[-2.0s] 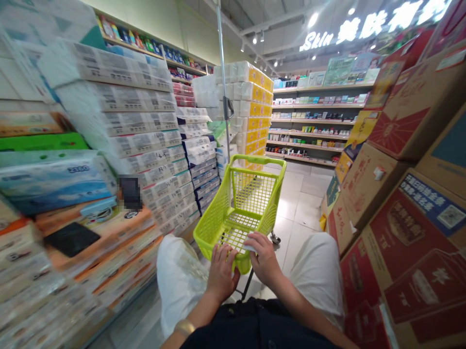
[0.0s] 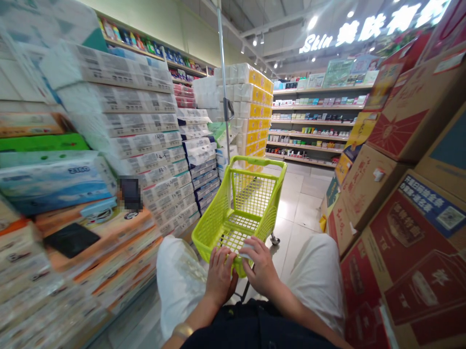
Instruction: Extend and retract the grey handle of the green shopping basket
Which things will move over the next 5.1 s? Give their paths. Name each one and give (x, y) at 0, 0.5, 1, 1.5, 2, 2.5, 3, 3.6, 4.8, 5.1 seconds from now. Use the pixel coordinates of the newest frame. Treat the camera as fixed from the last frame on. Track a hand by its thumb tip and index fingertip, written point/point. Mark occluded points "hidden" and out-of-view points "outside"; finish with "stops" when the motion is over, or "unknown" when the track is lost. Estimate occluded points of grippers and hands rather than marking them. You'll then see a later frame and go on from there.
small white wipe: (245, 256) (245, 257) (245, 257) (246, 256) (247, 256) (249, 252) (248, 254) (243, 261) (253, 249) (251, 249)
right hand: (246, 260)/(238, 253) (245, 260)/(238, 254) (246, 260)/(238, 255) (247, 259)/(239, 254) (248, 258)/(240, 253) (250, 255)/(242, 251) (248, 257)/(241, 253) (242, 269)/(235, 267) (250, 251)/(243, 250) (248, 253)/(241, 253)

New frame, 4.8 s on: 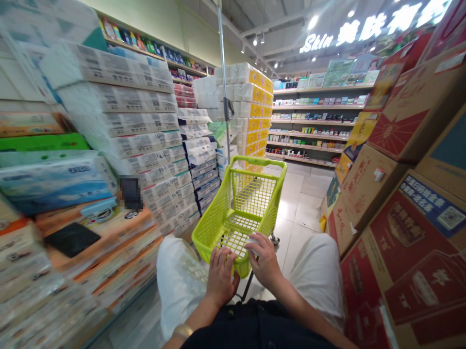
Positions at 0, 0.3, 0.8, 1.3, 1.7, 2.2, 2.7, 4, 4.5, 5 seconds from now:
small green shopping cart with pole: (241, 214) (241, 214) (241, 214) (241, 214) (240, 214) (241, 214) (240, 215) (250, 222) (256, 222) (251, 222)
small white wipe: (253, 249) (251, 249) (252, 248) (252, 248) (252, 248) (252, 248) (244, 254) (255, 246) (261, 244) (256, 243)
left hand: (234, 269)/(238, 258) (235, 270)/(237, 259) (236, 269)/(238, 259) (237, 269)/(237, 260) (236, 269)/(237, 260) (237, 268)/(238, 260) (235, 263)/(232, 260) (224, 264)/(222, 274) (248, 263)/(246, 260) (242, 261)/(240, 263)
right hand: (250, 251)/(243, 250) (248, 253)/(241, 253) (249, 251)/(242, 250) (250, 253)/(242, 250) (251, 252)/(243, 249) (250, 252)/(242, 249) (245, 260)/(235, 256) (254, 249)/(245, 245) (260, 244)/(252, 239) (257, 243)/(249, 239)

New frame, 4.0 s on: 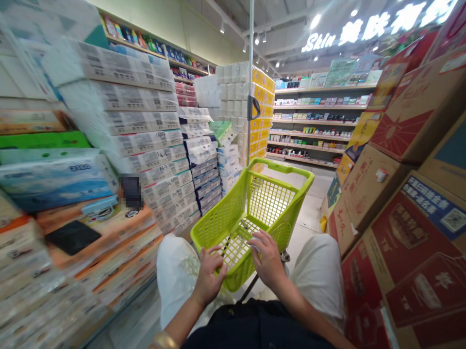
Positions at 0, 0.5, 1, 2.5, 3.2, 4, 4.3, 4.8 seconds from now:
small green shopping cart with pole: (251, 222) (256, 221) (251, 221) (263, 223) stops
small white wipe: (256, 246) (261, 244) (257, 243) (264, 246) (251, 254) (250, 257) (265, 245) (264, 247)
left hand: (224, 264)/(223, 274) (249, 263)/(247, 260) (242, 261)/(240, 263) (241, 265)/(237, 266) stops
right hand: (255, 249)/(246, 245) (261, 244)/(252, 239) (258, 243)/(249, 239) (261, 243)/(255, 240) (251, 253)/(243, 249) (250, 256)/(241, 250) (262, 243)/(256, 239) (261, 245)/(256, 241)

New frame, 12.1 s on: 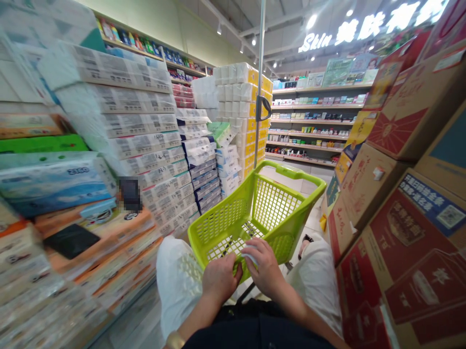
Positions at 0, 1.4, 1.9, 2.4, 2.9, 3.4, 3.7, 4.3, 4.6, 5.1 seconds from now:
small green shopping cart with pole: (254, 222) (253, 221) (252, 219) (248, 218) (246, 214) (247, 213) (249, 215) (250, 216) (255, 215) (255, 217)
small white wipe: (249, 255) (252, 250) (259, 237) (262, 229) (266, 218) (266, 217) (256, 228) (264, 223) (265, 227) (262, 230)
left hand: (238, 265)/(235, 265) (237, 265)/(234, 266) (225, 254)/(221, 256) (246, 246)/(243, 241) (244, 241)/(241, 238) (242, 241)/(240, 238) (240, 242)/(239, 239) (241, 242)/(239, 241) (246, 239)/(245, 238) (243, 238)/(243, 241)
right hand: (249, 256)/(242, 252) (252, 249)/(245, 246) (260, 237)/(253, 234) (261, 227)/(255, 224) (265, 218)/(261, 215) (265, 217)/(261, 214) (256, 226)/(251, 223) (263, 221)/(258, 218) (265, 224)/(260, 222) (265, 229)/(258, 226)

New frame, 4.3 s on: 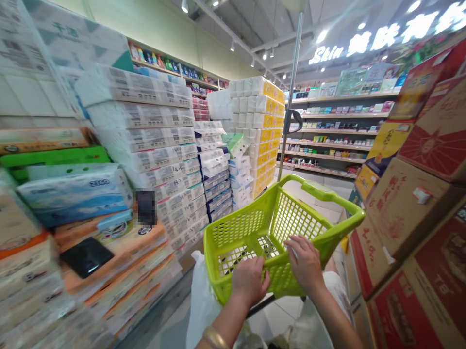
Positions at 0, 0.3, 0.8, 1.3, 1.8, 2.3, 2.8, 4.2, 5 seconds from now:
small green shopping cart with pole: (275, 239) (280, 239) (281, 242) (281, 244) (281, 245) (286, 249) stops
small white wipe: (291, 249) (294, 254) (290, 259) (283, 262) (284, 264) (294, 263) (300, 262) (291, 268) (323, 252)
left hand: (266, 272)/(263, 269) (272, 268)/(270, 266) (268, 267)/(267, 270) (269, 269)/(267, 271) (270, 272)/(268, 273) (276, 277)/(273, 276) stops
right hand: (291, 247)/(284, 243) (293, 251)/(286, 247) (294, 258)/(285, 253) (290, 266)/(276, 255) (295, 271)/(279, 257) (303, 270)/(288, 259) (309, 268)/(293, 254) (303, 274)/(285, 262) (325, 259)/(313, 245)

